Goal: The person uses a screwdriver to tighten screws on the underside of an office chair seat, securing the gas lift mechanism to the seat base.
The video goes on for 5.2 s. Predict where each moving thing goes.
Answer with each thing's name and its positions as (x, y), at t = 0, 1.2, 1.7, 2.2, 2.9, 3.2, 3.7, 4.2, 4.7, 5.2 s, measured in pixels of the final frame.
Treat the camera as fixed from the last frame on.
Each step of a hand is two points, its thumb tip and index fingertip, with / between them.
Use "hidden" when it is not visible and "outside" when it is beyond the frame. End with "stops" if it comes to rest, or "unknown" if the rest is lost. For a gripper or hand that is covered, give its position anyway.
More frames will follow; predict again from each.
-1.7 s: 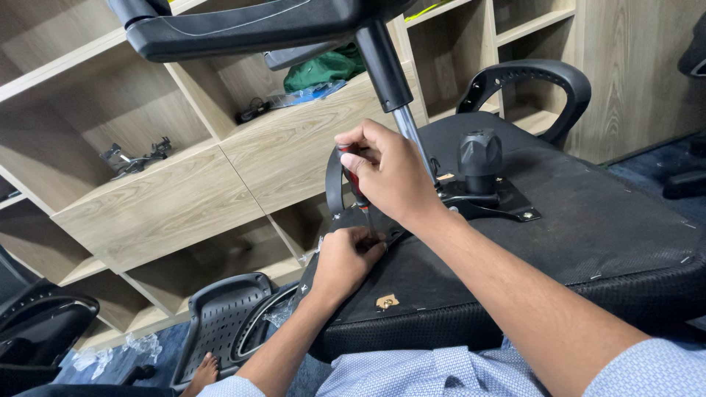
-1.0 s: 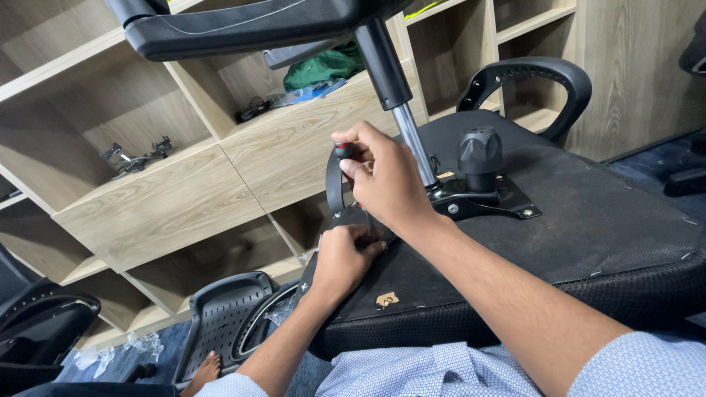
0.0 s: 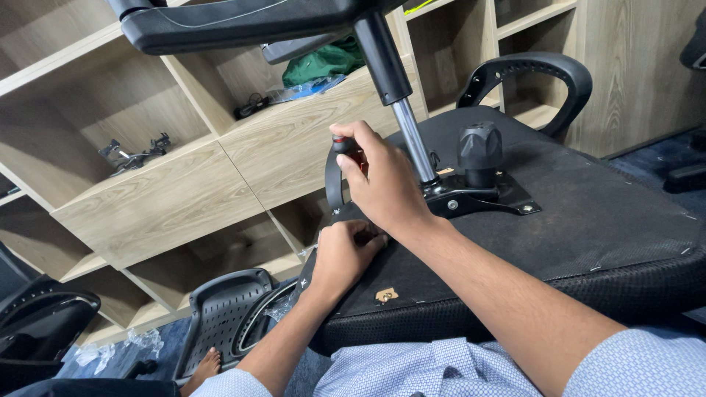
red and black screwdriver: (351, 152) (344, 155) (350, 153) (358, 151) (354, 158) (350, 151) (366, 149) (365, 148) (363, 153) (363, 155)
right hand: (335, 158)/(333, 130) (330, 164)/(328, 139) (333, 160)/(335, 140) (339, 154)/(340, 134) (330, 163)/(338, 139) (341, 162)/(334, 133) (350, 148)/(348, 125) (349, 147)/(346, 129) (341, 150)/(345, 130) (341, 159)/(357, 137)

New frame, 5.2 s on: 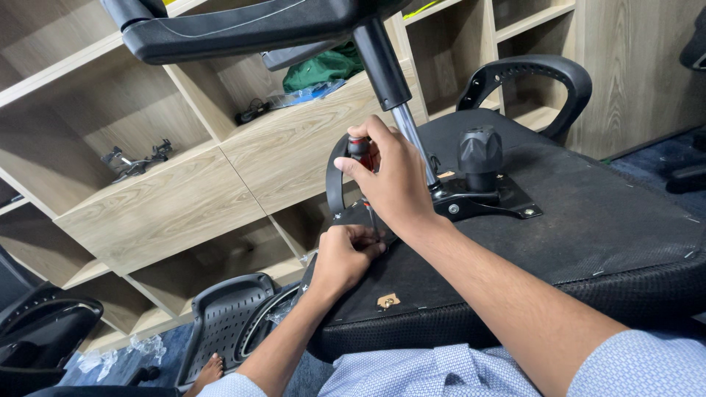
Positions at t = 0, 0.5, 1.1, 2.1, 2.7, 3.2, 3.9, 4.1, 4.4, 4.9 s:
left hand: (380, 248)/(377, 236) (293, 223)/(299, 213) (307, 232)/(309, 226) (246, 150)/(255, 150) (378, 244)/(369, 236) (377, 242)/(376, 230) (378, 245)/(370, 238) stops
right hand: (340, 163)/(355, 141) (327, 159)/(333, 134) (335, 151)/(335, 129) (333, 162)/(342, 138) (335, 161)/(344, 133) (338, 148)/(344, 131) (338, 145)/(335, 133) (333, 154)/(342, 143) (342, 143)/(339, 131) (346, 143)/(341, 130)

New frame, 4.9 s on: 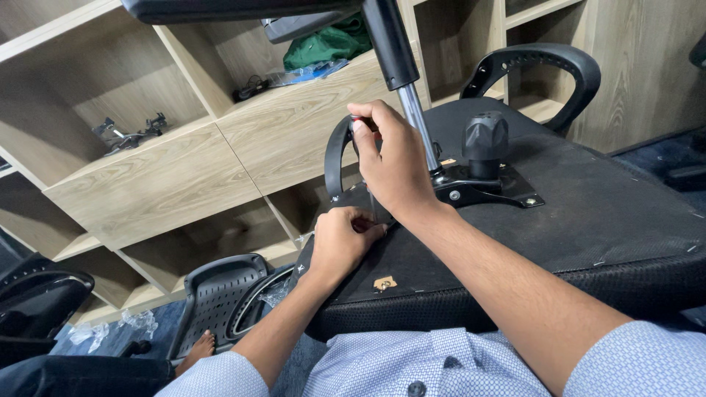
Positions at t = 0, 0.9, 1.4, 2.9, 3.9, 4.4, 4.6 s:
right hand: (355, 124)/(350, 111) (340, 133)/(351, 119) (340, 138)/(352, 119) (351, 129)/(356, 114) (352, 132)/(350, 122) (356, 130)/(355, 117) (351, 136)/(360, 120)

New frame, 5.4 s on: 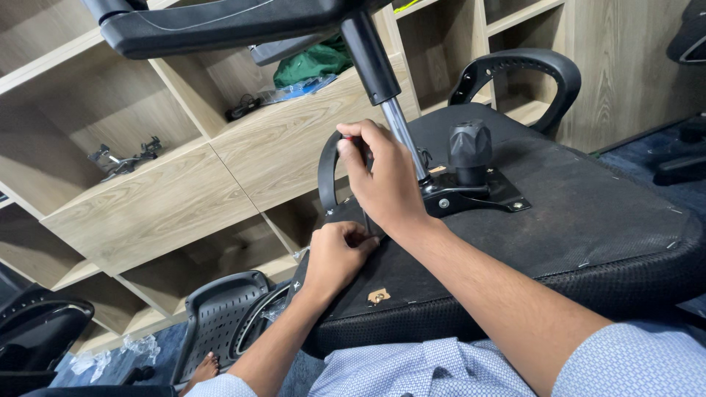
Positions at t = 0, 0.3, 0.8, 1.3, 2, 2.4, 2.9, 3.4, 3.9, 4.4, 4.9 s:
red and black screwdriver: (360, 148) (354, 147) (355, 152) (353, 150) (342, 151) stops
right hand: (341, 143)/(339, 130) (335, 147)/(344, 131) (333, 149)/(334, 136) (338, 149)/(338, 135) (328, 152)/(326, 138) (327, 150)/(325, 134) (328, 154)/(337, 136) (319, 158)/(329, 142) stops

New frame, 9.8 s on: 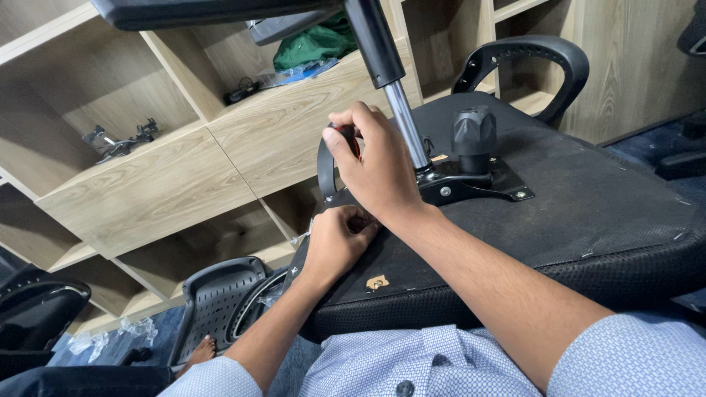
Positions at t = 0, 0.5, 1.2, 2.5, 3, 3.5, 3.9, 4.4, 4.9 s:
red and black screwdriver: (349, 138) (349, 137) (341, 139) (338, 142) (341, 144) (337, 146) (343, 142) (350, 143) (364, 131)
right hand: (328, 133)/(333, 125) (324, 131)/(331, 128) (322, 139)/(326, 130) (328, 154)/(327, 130) (327, 148)/(324, 125) (325, 154)/(330, 129) (333, 154)/(332, 126) (334, 150)/(343, 122) (338, 138)/(345, 109)

